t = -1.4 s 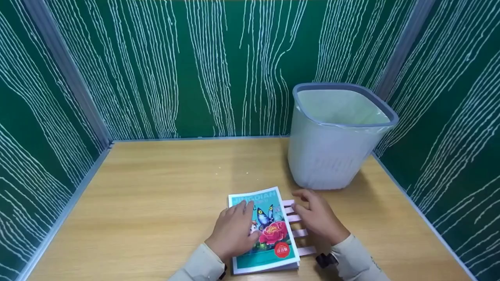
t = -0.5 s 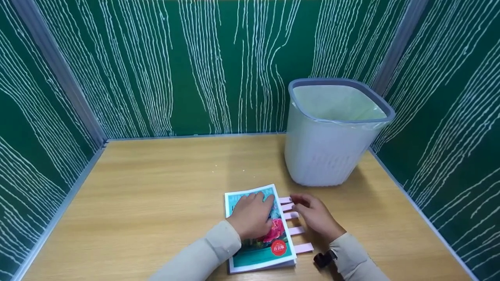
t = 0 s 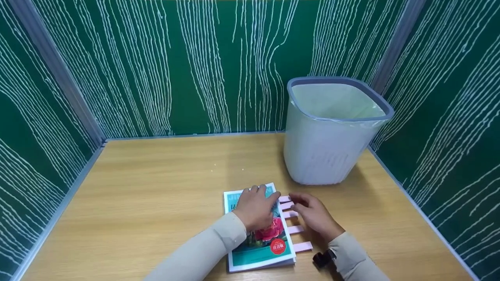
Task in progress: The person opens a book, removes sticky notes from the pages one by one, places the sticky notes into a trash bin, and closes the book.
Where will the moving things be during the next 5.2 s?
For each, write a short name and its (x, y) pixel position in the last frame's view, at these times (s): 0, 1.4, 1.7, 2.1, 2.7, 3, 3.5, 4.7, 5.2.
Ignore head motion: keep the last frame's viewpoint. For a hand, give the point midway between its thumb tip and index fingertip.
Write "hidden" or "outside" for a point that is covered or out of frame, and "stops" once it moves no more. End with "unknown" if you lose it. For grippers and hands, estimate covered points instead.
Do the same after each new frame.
paperback book with teal cover: (259, 228) (259, 229) (258, 229) (259, 230) (259, 230) (259, 231) (259, 231) (250, 227) (245, 227)
left hand: (288, 204) (286, 194) (279, 183) (289, 194) (291, 202) (290, 202) (289, 199) (234, 195) (221, 196)

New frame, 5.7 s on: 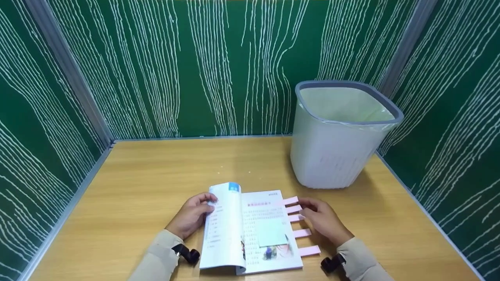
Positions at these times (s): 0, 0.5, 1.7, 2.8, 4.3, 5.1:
green square sticky note: (272, 232) (272, 232) (270, 232) (268, 229) (279, 199) (297, 160)
right hand: (309, 201) (309, 202) (281, 233) (285, 228) (300, 198) (319, 160)

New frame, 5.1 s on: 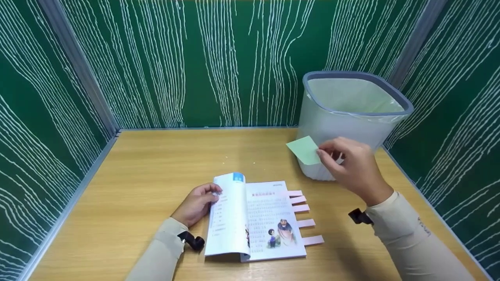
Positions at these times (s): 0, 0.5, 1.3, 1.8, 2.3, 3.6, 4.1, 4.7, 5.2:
green square sticky note: (305, 151) (317, 125) (336, 95) (344, 85) (348, 92) hidden hidden hidden hidden
right hand: (327, 151) (338, 126) (362, 94) (366, 86) (367, 90) (343, 111) (321, 146) (312, 165) (309, 176)

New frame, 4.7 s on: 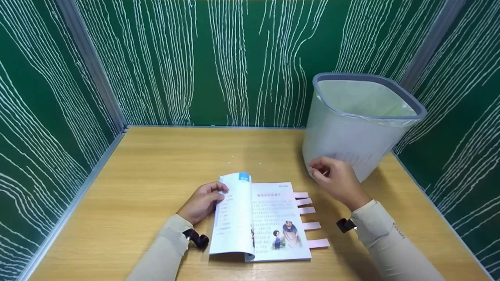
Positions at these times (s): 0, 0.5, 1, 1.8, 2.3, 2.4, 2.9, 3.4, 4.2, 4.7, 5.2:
right hand: (320, 168) (316, 178) (317, 188) (318, 192) (316, 193) (316, 194) (316, 193) (317, 193) stops

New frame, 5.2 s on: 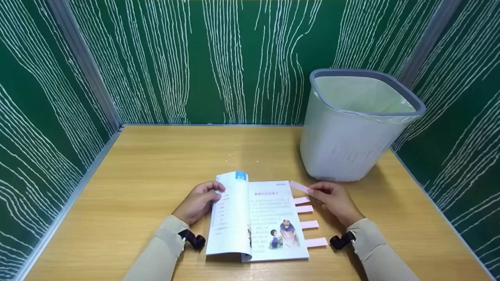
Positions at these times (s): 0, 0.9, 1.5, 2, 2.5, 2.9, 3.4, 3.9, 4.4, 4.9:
pink sticky note strip: (300, 187) (303, 178) (308, 172) (311, 168) (321, 158) (326, 143) (338, 126) (348, 112) (358, 98) (367, 87)
right hand: (318, 189) (322, 186) (326, 180) (328, 177) (339, 167) (347, 153) (358, 137) (368, 123) (378, 110) (386, 100)

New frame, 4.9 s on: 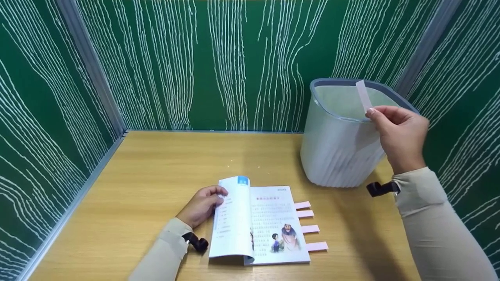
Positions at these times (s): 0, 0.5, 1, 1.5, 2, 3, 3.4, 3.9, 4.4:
right hand: (382, 108) (380, 109) (378, 111) (378, 112) (378, 112) (380, 116) (364, 137) (340, 166) (329, 185)

